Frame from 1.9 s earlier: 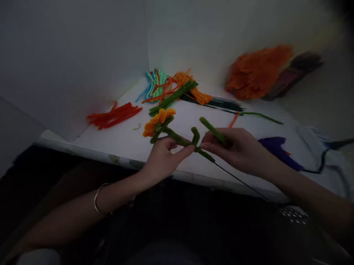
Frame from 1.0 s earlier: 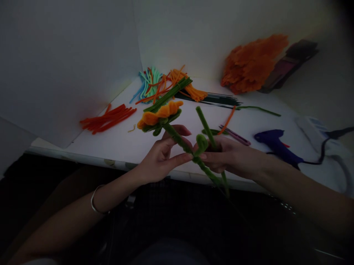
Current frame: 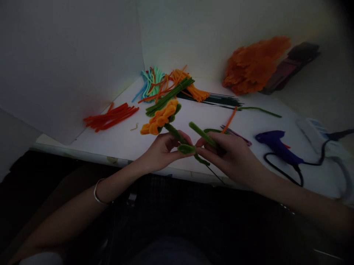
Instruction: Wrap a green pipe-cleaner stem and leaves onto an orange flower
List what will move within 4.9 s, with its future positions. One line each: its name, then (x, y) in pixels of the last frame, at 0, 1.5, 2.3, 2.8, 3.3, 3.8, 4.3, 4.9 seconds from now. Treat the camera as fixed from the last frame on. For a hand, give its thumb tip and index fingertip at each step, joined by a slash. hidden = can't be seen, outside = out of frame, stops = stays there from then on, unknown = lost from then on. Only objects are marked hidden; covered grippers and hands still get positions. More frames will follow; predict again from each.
orange pipe-cleaner flower with green stem: (176, 134) (162, 137) (160, 139) (163, 132) (167, 128) (170, 129) (171, 130) (166, 124)
long green pipe cleaner: (213, 144) (202, 151) (194, 183) (287, 183) (271, 159) (262, 124) (277, 132) (277, 132)
left hand: (196, 154)/(193, 148) (185, 138)/(180, 138) (182, 137)/(177, 138) (180, 133)/(173, 138) (179, 130)/(175, 135) (180, 134)/(178, 136) (182, 134)/(178, 140) (184, 134)/(192, 140)
right hand: (195, 150)/(201, 153) (187, 148)/(185, 145) (191, 155)/(181, 142) (236, 172)/(224, 168) (219, 157)/(212, 152) (244, 121)/(244, 111) (217, 126)/(213, 127) (218, 132)/(206, 128)

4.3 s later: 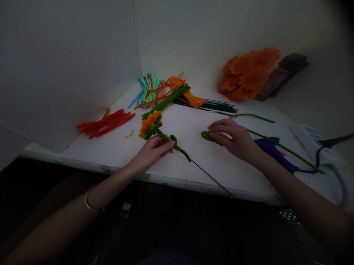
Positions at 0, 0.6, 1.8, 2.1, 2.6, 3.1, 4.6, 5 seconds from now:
orange pipe-cleaner flower with green stem: (165, 138) (172, 144) stops
green pipe-cleaner leaf: (208, 136) (205, 138) (199, 177) (196, 176) (196, 197) (195, 195) (194, 177) (194, 182)
left hand: (176, 142)/(173, 148) (176, 144)/(185, 150) (193, 180)/(206, 169) (190, 177)/(200, 175) (189, 213)/(203, 197) (189, 200)/(198, 195) (185, 173)/(197, 172) (189, 172)/(196, 185)
right hand: (211, 134)/(208, 135) (211, 141)/(200, 137) (209, 180)/(208, 174) (205, 172)/(205, 195) (207, 181)/(217, 198) (206, 183)/(209, 192) (203, 170)/(204, 183) (199, 174)/(204, 191)

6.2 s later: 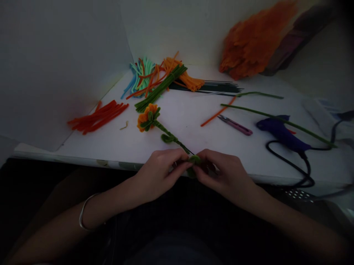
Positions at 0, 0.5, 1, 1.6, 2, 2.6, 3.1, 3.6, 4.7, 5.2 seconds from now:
orange pipe-cleaner flower with green stem: (166, 132) (166, 132) (166, 132) (166, 132) (166, 132) (166, 132) (166, 132) (166, 132) (157, 119) (165, 128)
green pipe-cleaner leaf: (194, 161) (189, 160) (187, 155) (190, 152) (188, 148) (188, 159) (192, 174) (194, 166) (213, 135) (190, 165)
left hand: (190, 164)/(187, 169) (187, 165)/(186, 170) (187, 156)/(188, 160) (187, 150)/(187, 145) (180, 144)/(184, 146) (179, 154)/(189, 151) (185, 166)/(199, 168) (183, 164)/(196, 141) (172, 140)/(172, 133) (165, 137)/(162, 141)
right hand: (196, 168)/(199, 171) (193, 167)/(193, 159) (194, 165)/(189, 154) (199, 160)/(197, 153) (200, 159)/(199, 166) (202, 159)/(205, 172) (207, 167)/(208, 174) (206, 161)/(198, 166) (229, 132)/(224, 139) (199, 156)/(195, 160)

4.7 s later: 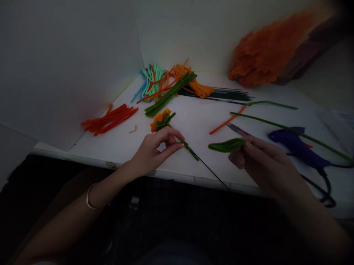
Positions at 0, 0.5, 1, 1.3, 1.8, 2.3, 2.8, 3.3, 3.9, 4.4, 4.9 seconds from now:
orange pipe-cleaner flower with green stem: (169, 126) (175, 134) (175, 131) (167, 132) (170, 133) (169, 131) (175, 129) (185, 121) (175, 137) (174, 137) (172, 142)
green pipe-cleaner leaf: (227, 146) (201, 174) (193, 168) (192, 157) (195, 181) (179, 161) (179, 165) (186, 163) (189, 152) stops
left hand: (183, 148)/(183, 141) (175, 143)/(171, 147) (179, 134)/(174, 143) (178, 131)/(174, 138) (179, 133)/(178, 135) (175, 130)/(177, 134) (180, 138)/(182, 137) (185, 168)/(183, 161) (185, 153)/(175, 154) (186, 154)/(174, 159) (186, 156)/(175, 161)
right hand: (242, 143)/(237, 150) (210, 166)/(205, 170) (205, 166)/(200, 168) (208, 172)/(199, 166) (210, 185)/(208, 182) (192, 163)/(199, 161) (203, 151)/(204, 154) (214, 149)/(214, 152) (203, 161)/(201, 161) (197, 165)/(201, 157) (200, 163)/(204, 158)

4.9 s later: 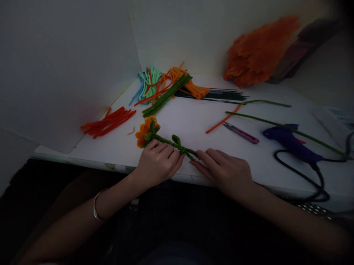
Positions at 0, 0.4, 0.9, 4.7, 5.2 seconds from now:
orange pipe-cleaner flower with green stem: (169, 142) (168, 143) (170, 142) (179, 138) (179, 138)
left hand: (183, 155)/(172, 160) (183, 155)/(173, 159) (183, 156)/(175, 158) (180, 153)/(178, 150) (180, 152)/(178, 151)
right hand: (196, 162)/(200, 156) (200, 156)/(198, 154) (200, 154)/(198, 153) unknown

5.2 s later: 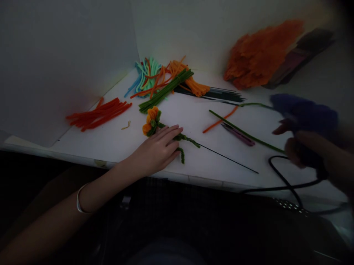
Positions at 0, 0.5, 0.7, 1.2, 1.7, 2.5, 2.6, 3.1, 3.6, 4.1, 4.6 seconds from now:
orange pipe-cleaner flower with green stem: (180, 135) (180, 135) (180, 135) (181, 138) (177, 135) (176, 137) (176, 136) (176, 137) (177, 143) stops
blue hot glue gun: hidden (274, 127) (280, 136) stops

